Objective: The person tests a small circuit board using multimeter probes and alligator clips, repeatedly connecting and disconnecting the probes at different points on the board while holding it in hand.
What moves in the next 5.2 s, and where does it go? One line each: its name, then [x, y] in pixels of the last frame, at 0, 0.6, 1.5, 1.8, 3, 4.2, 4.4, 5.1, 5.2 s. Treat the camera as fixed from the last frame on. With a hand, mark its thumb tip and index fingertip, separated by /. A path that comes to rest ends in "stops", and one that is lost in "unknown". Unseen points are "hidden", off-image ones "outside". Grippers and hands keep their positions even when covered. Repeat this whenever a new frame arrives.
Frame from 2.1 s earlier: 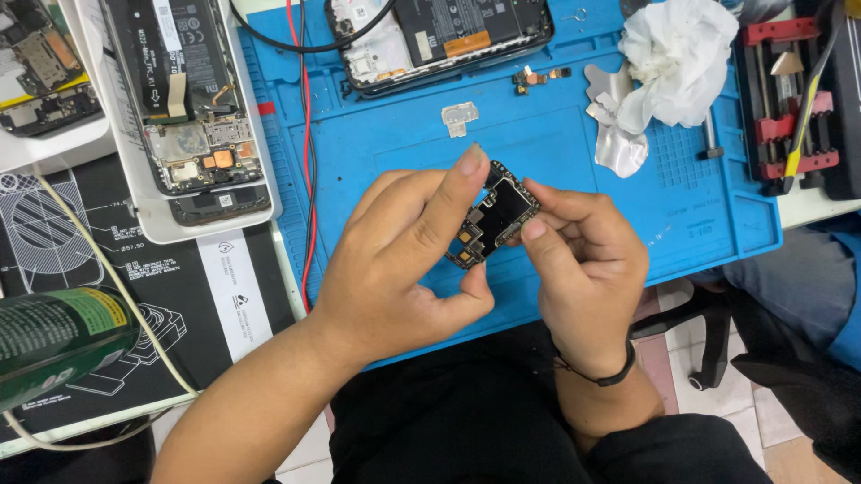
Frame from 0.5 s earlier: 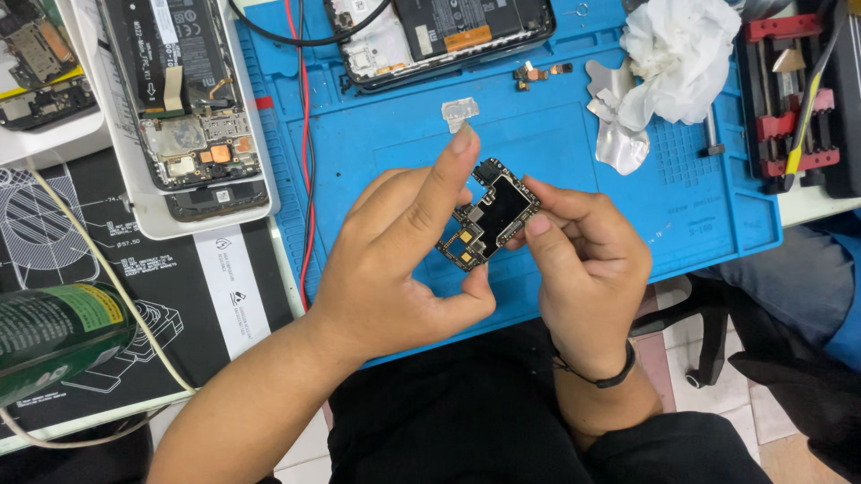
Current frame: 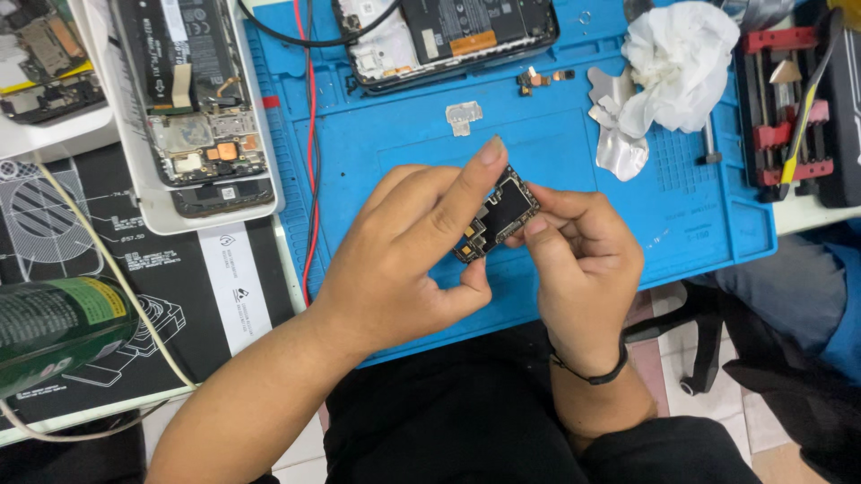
small phone circuit board: [495, 215] [462, 238] [444, 238] stops
left hand: [477, 264]/[497, 155] [416, 325]/[423, 257] [314, 371]/[290, 359] [315, 368]/[290, 358] [324, 363]/[298, 351] [318, 357]/[294, 353] [318, 360]/[293, 354] [325, 369]/[280, 334] [344, 361]/[300, 320]
right hand: [533, 220]/[533, 197] [430, 188]/[451, 180] outside outside outside outside outside outside outside

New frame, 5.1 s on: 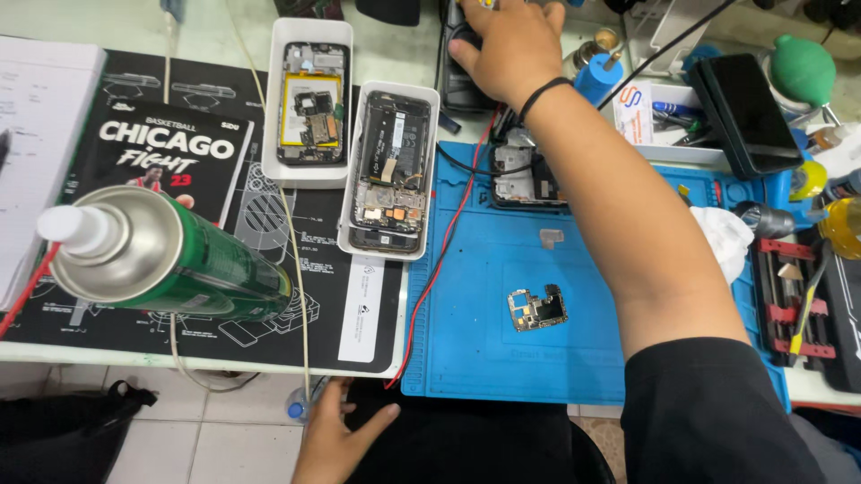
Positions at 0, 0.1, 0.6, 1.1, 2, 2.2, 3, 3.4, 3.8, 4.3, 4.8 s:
red multimeter probe: hidden hidden hidden hidden [548, 414] [534, 415] [498, 317] stops
black multimeter probe: hidden hidden hidden hidden [542, 400] [534, 406] [640, 355] [623, 350] [637, 344] [633, 342] [628, 344]
left hand: [395, 403]/[356, 363] [409, 401]/[373, 357] [403, 410]/[405, 393] [406, 456]/[418, 438] [516, 438]/[534, 374] [548, 439]/[545, 374] [529, 311]/[518, 309] stops
right hand: [453, 42]/outside [454, 44]/outside [435, 53]/[463, 2] [436, 45]/outside [537, 424]/[524, 387] [536, 422]/[544, 382] [602, 309]/[601, 304] [581, 323]/[589, 313] [587, 320]/[594, 317] [584, 318]/[594, 314] [580, 319]/[591, 315]

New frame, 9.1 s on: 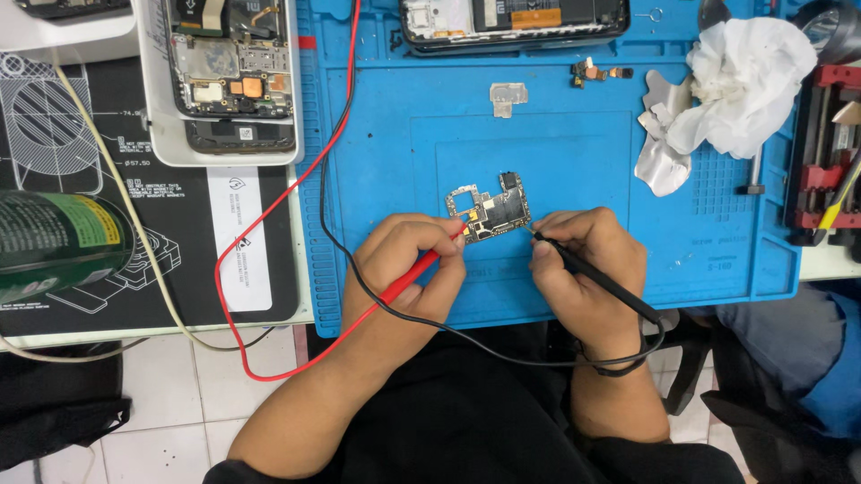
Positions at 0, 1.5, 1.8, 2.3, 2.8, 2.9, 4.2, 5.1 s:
red multimeter probe: [413, 273] [413, 274] [412, 272] [412, 273] [413, 274] [414, 273] [413, 273] [458, 256]
left hand: [462, 248]/[448, 248] [459, 254]/[449, 249] [460, 249]/[448, 249] [462, 248]/[450, 249] [461, 252]/[450, 250] [460, 252]/[449, 249] [460, 248]/[446, 248] [501, 245]/[485, 223]

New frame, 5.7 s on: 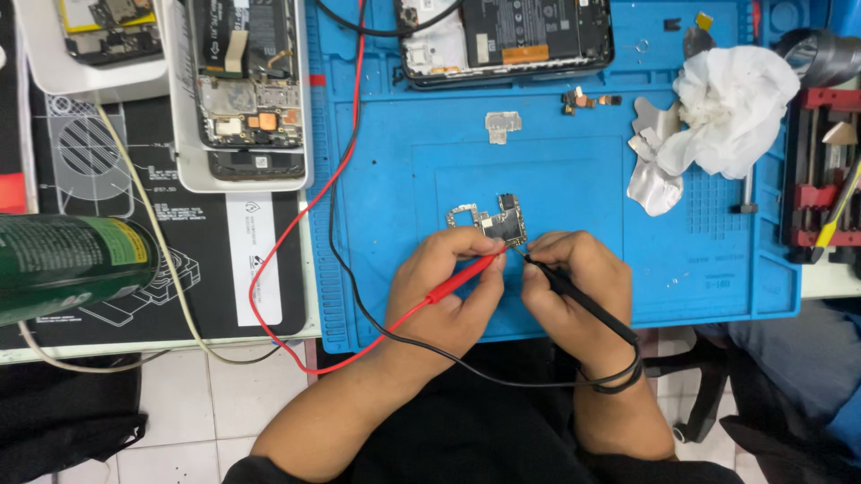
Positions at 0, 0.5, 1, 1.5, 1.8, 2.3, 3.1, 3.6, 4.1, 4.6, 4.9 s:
small phone circuit board: [491, 223] [491, 223] [491, 223] [491, 223] [491, 223] [491, 223] [491, 223] [488, 232] [486, 254] [469, 240] [466, 240]
red multimeter probe: [463, 276] [463, 280] [458, 281] [454, 282] [466, 291] [467, 286] [225, 443] hidden hidden hidden hidden
black multimeter probe: [583, 298] [584, 302] [581, 303] [576, 304] [589, 318] [590, 310] [310, 407] hidden hidden hidden hidden
left hand: [502, 262]/[486, 241] [504, 266]/[485, 242] [502, 267]/[487, 243] [501, 272]/[482, 249] [510, 282]/[493, 256] [508, 278]/[494, 253] [260, 427]/[247, 449] [273, 402]/[264, 356] [434, 286]/[418, 209] [446, 267]/[448, 234] [447, 264]/[450, 230]
right hand: [531, 265]/[544, 255] [531, 266]/[544, 256] [529, 269]/[544, 257] [530, 279]/[546, 268] [534, 286]/[548, 276] [537, 276]/[549, 266] [358, 447]/[371, 403] [512, 263]/[507, 201] [524, 275]/[527, 247] outside outside

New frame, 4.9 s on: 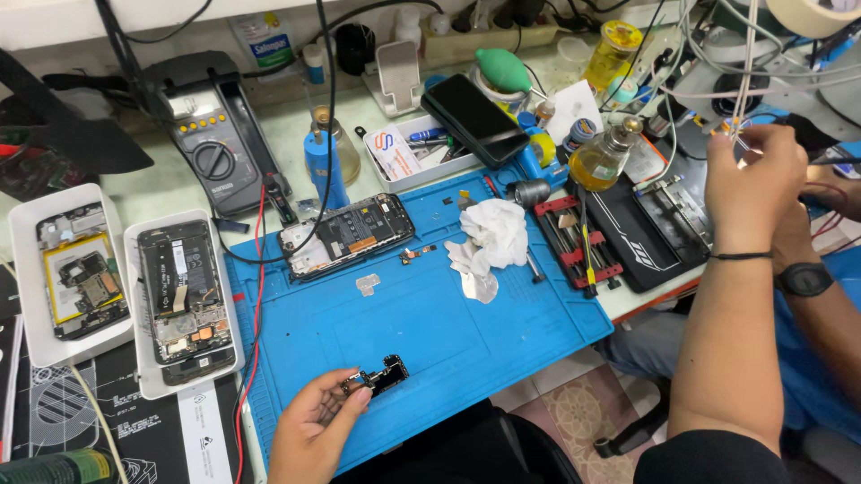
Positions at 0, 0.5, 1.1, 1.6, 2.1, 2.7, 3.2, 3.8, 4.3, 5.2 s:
small phone circuit board: [378, 378] [376, 376] [371, 370] [351, 354] [359, 355] [366, 360] [384, 371] [377, 370] [373, 365] [385, 390]
red alligator clip with white lead: hidden hidden [596, 417] [423, 342] [410, 338] stops
black alligator clip with white lead: hidden hidden hidden [423, 310] [424, 316] [421, 300] [423, 323] [435, 326] [432, 335] [461, 336]
left hand: [363, 398]/[358, 372] [363, 398]/[358, 373] [355, 391]/[346, 365] [337, 381]/[324, 354] [342, 382]/[331, 356] [352, 396]/[350, 389] [375, 403]/[372, 398] [367, 375]/[365, 359] [359, 372]/[358, 360] [383, 414]/[379, 401]
right hand: [722, 141]/[745, 141] [710, 185]/[706, 192] [639, 353]/[617, 362] [469, 297]/[451, 296] [458, 321]/[464, 310] [426, 313]/[421, 298] [431, 341]/[420, 329] [428, 344]/[419, 317] [437, 347]/[427, 328] [459, 351]/[458, 327]

